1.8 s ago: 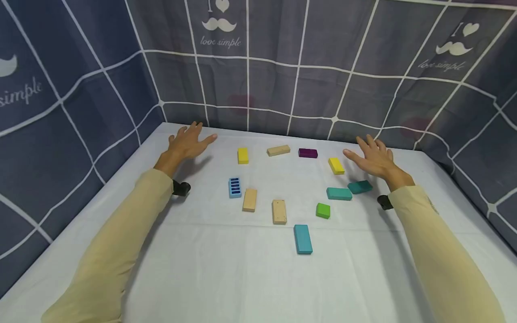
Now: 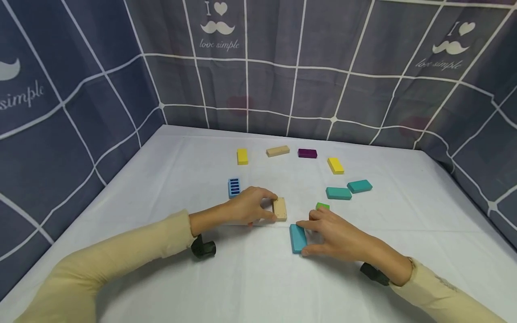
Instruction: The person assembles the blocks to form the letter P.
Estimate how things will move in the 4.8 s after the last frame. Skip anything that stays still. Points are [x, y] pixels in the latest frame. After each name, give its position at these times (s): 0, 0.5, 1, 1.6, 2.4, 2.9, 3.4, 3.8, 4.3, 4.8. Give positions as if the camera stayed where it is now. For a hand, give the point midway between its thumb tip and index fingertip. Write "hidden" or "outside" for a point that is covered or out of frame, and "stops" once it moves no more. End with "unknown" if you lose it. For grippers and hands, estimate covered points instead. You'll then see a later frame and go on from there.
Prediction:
plain wooden block: [249, 199] [249, 199] [249, 199] [249, 199] [249, 199] [249, 199] [250, 200] [258, 197] [279, 185] [285, 189]
left hand: [276, 211] [281, 209] [283, 210] [283, 211] [284, 211] [257, 196] [246, 201] [254, 199] [276, 187] [283, 190]
right hand: [298, 243] [290, 241] [290, 240] [290, 240] [288, 231] stops

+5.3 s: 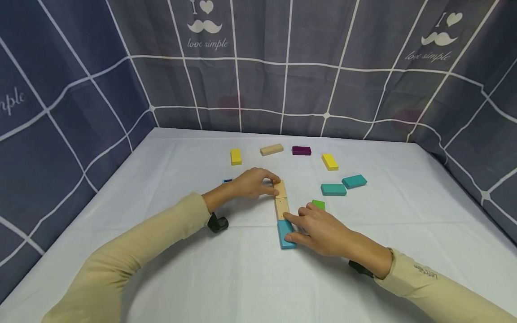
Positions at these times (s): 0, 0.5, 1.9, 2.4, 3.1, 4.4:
blue striped block: [227, 181] [227, 181] [229, 188] [245, 177] [275, 170] [277, 172]
left hand: [278, 188] [278, 189] [227, 190] [242, 177] [274, 170] [274, 171]

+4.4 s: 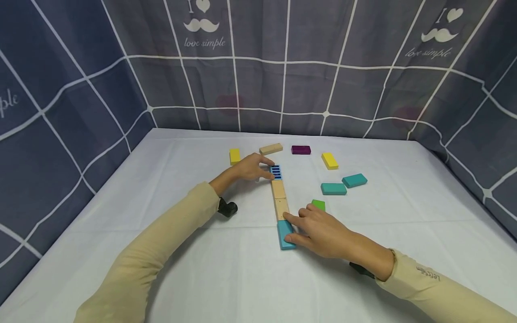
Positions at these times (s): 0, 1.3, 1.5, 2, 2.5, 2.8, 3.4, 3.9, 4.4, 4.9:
yellow block: [234, 156] [234, 156] [235, 157] [238, 158] [266, 158] [273, 159] stops
left hand: [273, 171] [237, 150] [229, 154] [233, 157] [261, 158] [269, 158] stops

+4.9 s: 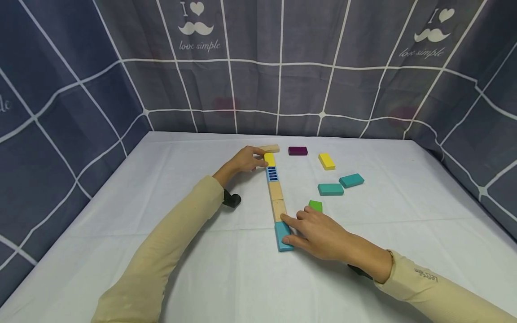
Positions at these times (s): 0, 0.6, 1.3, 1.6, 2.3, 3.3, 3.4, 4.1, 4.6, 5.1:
narrow wooden block: [269, 148] [269, 148] [269, 148] [269, 148] [269, 148] [265, 149] [265, 150] [279, 151] stops
left hand: [265, 158] [273, 174] [273, 183] stops
right hand: [282, 232] [281, 233] [281, 233] [278, 229] [279, 151] [268, 149] [269, 149] [284, 150] stops

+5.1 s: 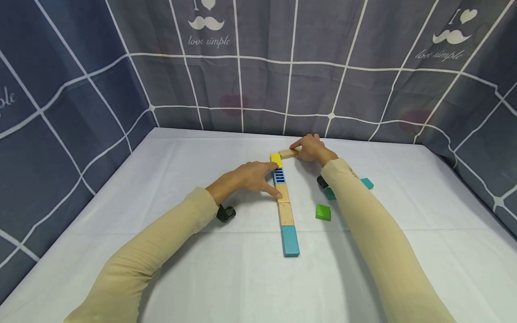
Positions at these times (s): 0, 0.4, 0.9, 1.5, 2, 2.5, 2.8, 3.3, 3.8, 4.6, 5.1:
teal block: [368, 183] [368, 183] [368, 183] [368, 183] [368, 183] [368, 183] [368, 183] [368, 183] [368, 183] [360, 184] [349, 182]
right hand: [293, 152] [308, 150] [314, 156] [312, 155] [309, 154] [329, 160] [334, 165] [329, 164] [330, 163] [358, 186] [348, 184]

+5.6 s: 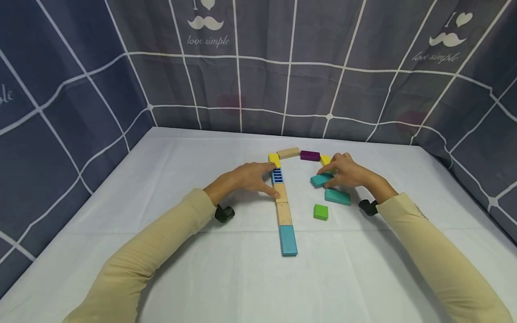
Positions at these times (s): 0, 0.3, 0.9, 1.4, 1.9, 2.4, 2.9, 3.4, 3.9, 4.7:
teal block: [338, 196] [338, 196] [338, 196] [338, 196] [337, 196] [308, 177] [298, 173] [300, 175] stops
right hand: [321, 182] [320, 181] [321, 178] [322, 177] [339, 202] [311, 181] [300, 175] [302, 177] [302, 178] [311, 202]

